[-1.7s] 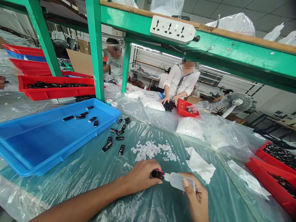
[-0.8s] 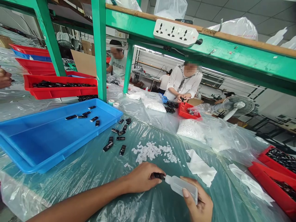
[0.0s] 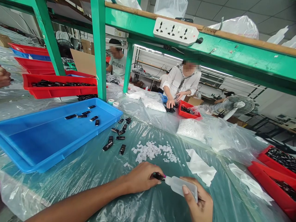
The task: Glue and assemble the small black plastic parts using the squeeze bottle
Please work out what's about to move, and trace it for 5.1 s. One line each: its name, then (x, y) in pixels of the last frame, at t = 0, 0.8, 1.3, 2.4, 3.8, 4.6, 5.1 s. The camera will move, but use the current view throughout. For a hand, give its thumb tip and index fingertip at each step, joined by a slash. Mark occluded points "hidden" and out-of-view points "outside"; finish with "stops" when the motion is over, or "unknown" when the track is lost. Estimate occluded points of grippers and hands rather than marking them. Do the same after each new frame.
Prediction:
translucent squeeze bottle: (182, 187) (180, 190) (180, 188) (180, 187) (181, 188) (186, 181) (183, 185)
right hand: (184, 186)/(181, 183) (181, 188)/(179, 185) (182, 186)/(179, 183) (181, 188)/(181, 182) (183, 186)/(181, 183) (196, 178)/(184, 175) (184, 185)/(182, 181)

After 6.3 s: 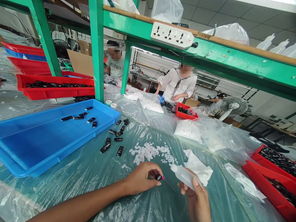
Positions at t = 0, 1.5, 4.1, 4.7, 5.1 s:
small black plastic part: (155, 175) (156, 187) (157, 184) stops
pink-handled metal tool: (163, 178) (161, 173) (185, 209) (188, 196) (185, 210)
left hand: (163, 185)/(164, 178) (160, 198)/(168, 195) (161, 195)/(166, 191) (161, 194)/(166, 191) (163, 193)/(166, 189)
right hand: (193, 179)/(183, 170) (166, 178)/(164, 179) (177, 202)/(176, 198) (176, 197)/(176, 193) (177, 201)/(174, 198)

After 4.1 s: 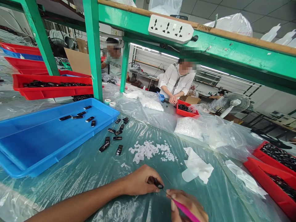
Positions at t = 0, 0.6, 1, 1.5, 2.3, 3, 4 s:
small black plastic part: (156, 183) (157, 183) (157, 181) (157, 181) (154, 164) (146, 146) (154, 164)
pink-handled metal tool: (184, 209) (187, 195) (184, 210) (178, 190) (172, 171) hidden hidden
left hand: (161, 193)/(165, 190) (160, 193)/(165, 190) (162, 192)/(165, 187) (163, 193)/(166, 188) (159, 169)/(161, 168) (146, 141)/(150, 145) (158, 169)/(159, 170)
right hand: (176, 200)/(175, 197) (176, 196)/(176, 191) (176, 200)/(173, 197) unknown

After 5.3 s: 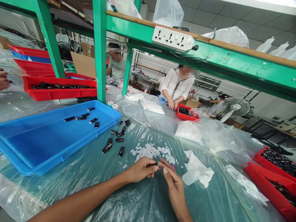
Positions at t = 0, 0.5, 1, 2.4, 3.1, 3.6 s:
small black plastic part: (154, 165) (151, 157) (152, 162) (157, 168) (157, 173) (154, 169)
tiny white plastic piece: (157, 163) (156, 157) (158, 162) (161, 167) (161, 166) (159, 168)
left hand: (159, 166)/(154, 175) (157, 159)/(155, 166) (158, 165)/(155, 171) (161, 170)/(160, 176) (160, 166)/(163, 180) (160, 172)/(157, 180)
right hand: (164, 170)/(160, 162) (168, 164)/(166, 159) (166, 166)/(166, 164) (163, 175)/(161, 167) (165, 172)/(163, 167) (161, 174)/(161, 168)

